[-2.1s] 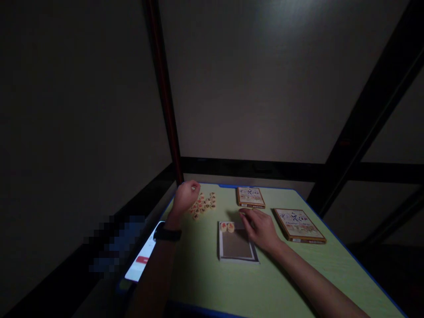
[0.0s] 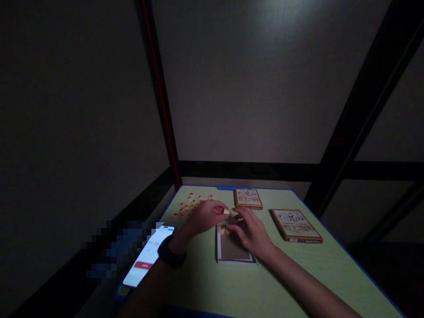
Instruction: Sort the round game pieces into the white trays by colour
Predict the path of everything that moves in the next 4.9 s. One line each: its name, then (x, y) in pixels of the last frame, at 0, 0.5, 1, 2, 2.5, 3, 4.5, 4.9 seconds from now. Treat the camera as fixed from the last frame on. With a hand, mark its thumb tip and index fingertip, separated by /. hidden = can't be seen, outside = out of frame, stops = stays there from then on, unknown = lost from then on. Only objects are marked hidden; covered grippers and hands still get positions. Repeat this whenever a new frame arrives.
round wooden game piece with red character: (227, 212) (234, 217) (223, 243) (223, 239) (222, 239) hidden hidden hidden
round wooden game piece with red character: hidden hidden hidden hidden (224, 225) (223, 237) stops
left hand: (226, 214)/(229, 213) (221, 209)/(219, 208) (219, 219)/(220, 225) (219, 211)/(215, 220) (230, 218)/(221, 233) (220, 215)/(218, 229) (225, 244)/(226, 236) (227, 244)/(229, 233)
right hand: (232, 224)/(231, 212) (235, 218)/(231, 214) (228, 243)/(221, 246) (225, 236)/(222, 235) (226, 227)/(226, 226) (226, 242)/(222, 238) (235, 234)/(232, 231) (235, 233)/(231, 231)

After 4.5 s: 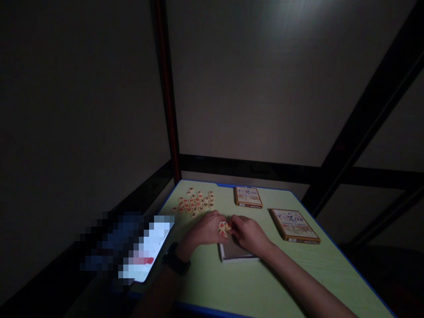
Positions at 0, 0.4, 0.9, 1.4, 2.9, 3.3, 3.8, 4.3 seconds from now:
left hand: (225, 241)/(225, 233) (227, 241)/(228, 230) (225, 236)/(229, 227) (224, 224)/(221, 206) (169, 209)/(174, 208) (170, 214)/(175, 210) (182, 198)/(188, 193) (189, 199)/(194, 200)
right hand: (234, 231)/(231, 228) (234, 230)/(230, 228) (235, 230)/(230, 228) (235, 231)/(232, 229) (241, 221)/(237, 222) stops

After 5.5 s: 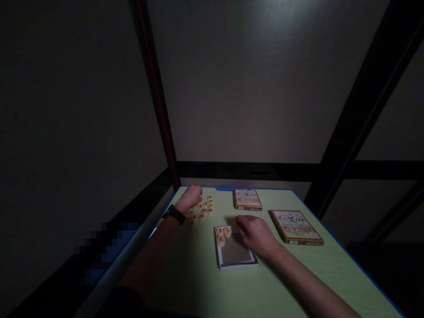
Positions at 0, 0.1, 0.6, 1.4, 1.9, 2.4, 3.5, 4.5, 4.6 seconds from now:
round wooden game piece with red character: hidden hidden hidden (238, 217) (233, 244) (229, 241) hidden hidden hidden
round wooden game piece with red character: hidden hidden hidden (223, 205) (221, 213) (222, 214) (229, 240) stops
left hand: (199, 199)/(200, 198) (199, 200)/(201, 199) (208, 198)/(210, 196) (226, 210)/(226, 202) (223, 217)/(223, 212) (224, 219)/(222, 211) (215, 210)/(217, 206) (197, 199)/(200, 197) (190, 199)/(193, 198)
right hand: (239, 226)/(237, 228) (239, 225)/(238, 228) (239, 219)/(236, 216) (241, 222)/(233, 218) (240, 250)/(233, 249) (238, 246)/(227, 239) (229, 247)/(224, 238) (233, 244)/(222, 231) (233, 243)/(222, 231)

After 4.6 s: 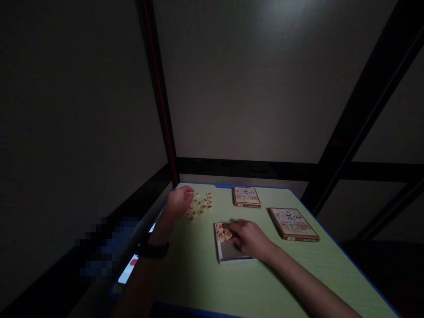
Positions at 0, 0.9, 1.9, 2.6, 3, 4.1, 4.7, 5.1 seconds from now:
left hand: (190, 195)/(193, 195) (176, 205)/(184, 203) (189, 196)/(194, 196) (186, 200)/(190, 202) (188, 205)/(194, 203) (220, 237)/(225, 238) (214, 215)/(217, 213) (219, 217)/(221, 214)
right hand: (232, 239)/(222, 227) (234, 223)/(232, 227) (235, 223)/(234, 227) (234, 223)/(234, 229) (234, 224)/(235, 229) (235, 221)/(235, 225) (236, 248)/(231, 251) (231, 249)/(229, 249)

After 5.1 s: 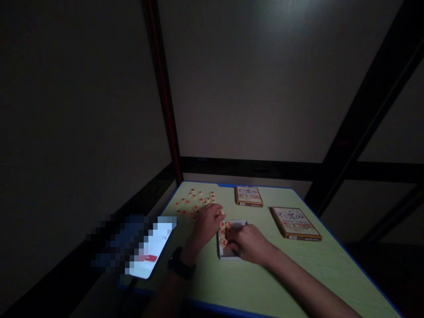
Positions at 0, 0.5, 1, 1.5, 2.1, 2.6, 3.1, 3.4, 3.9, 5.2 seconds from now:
round wooden game piece with red character: (220, 212) (224, 222) (224, 229) (223, 240) (223, 241) (224, 240) (224, 241) (224, 244) (224, 246) (221, 250)
left hand: (221, 215)/(223, 212) (229, 232)/(230, 213) (227, 237)/(228, 225) (211, 232)/(211, 233) (215, 239)/(217, 237) (218, 242)/(222, 236) (223, 247)/(227, 245) (225, 254)/(225, 245) (222, 257)/(222, 247) (215, 242)/(217, 241)
right hand: (233, 246)/(230, 245) (230, 230)/(222, 223) (229, 234)/(223, 227) (230, 244)/(223, 246) (229, 246)/(223, 241) (234, 246)/(229, 241) (233, 249)/(228, 246) (232, 249)/(229, 247) (230, 250)/(223, 248) (230, 255)/(231, 251)

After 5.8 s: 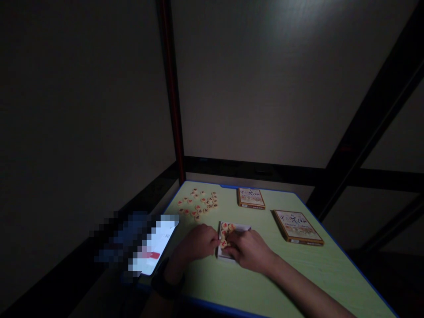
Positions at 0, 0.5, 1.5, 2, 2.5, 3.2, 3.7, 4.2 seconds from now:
left hand: (218, 242)/(214, 253) (216, 241)/(214, 250) (216, 239)/(214, 252) (222, 235)/(221, 246) (218, 234)/(220, 241) (187, 193)/(191, 195) (188, 197)/(191, 197) (179, 187)/(180, 183)
right hand: (228, 250)/(229, 247) (235, 251)/(233, 247) (227, 248)/(223, 242) (247, 215)/(243, 211) (246, 225)/(239, 216) (203, 201)/(201, 198) (203, 199)/(200, 199) (196, 200)/(190, 199)

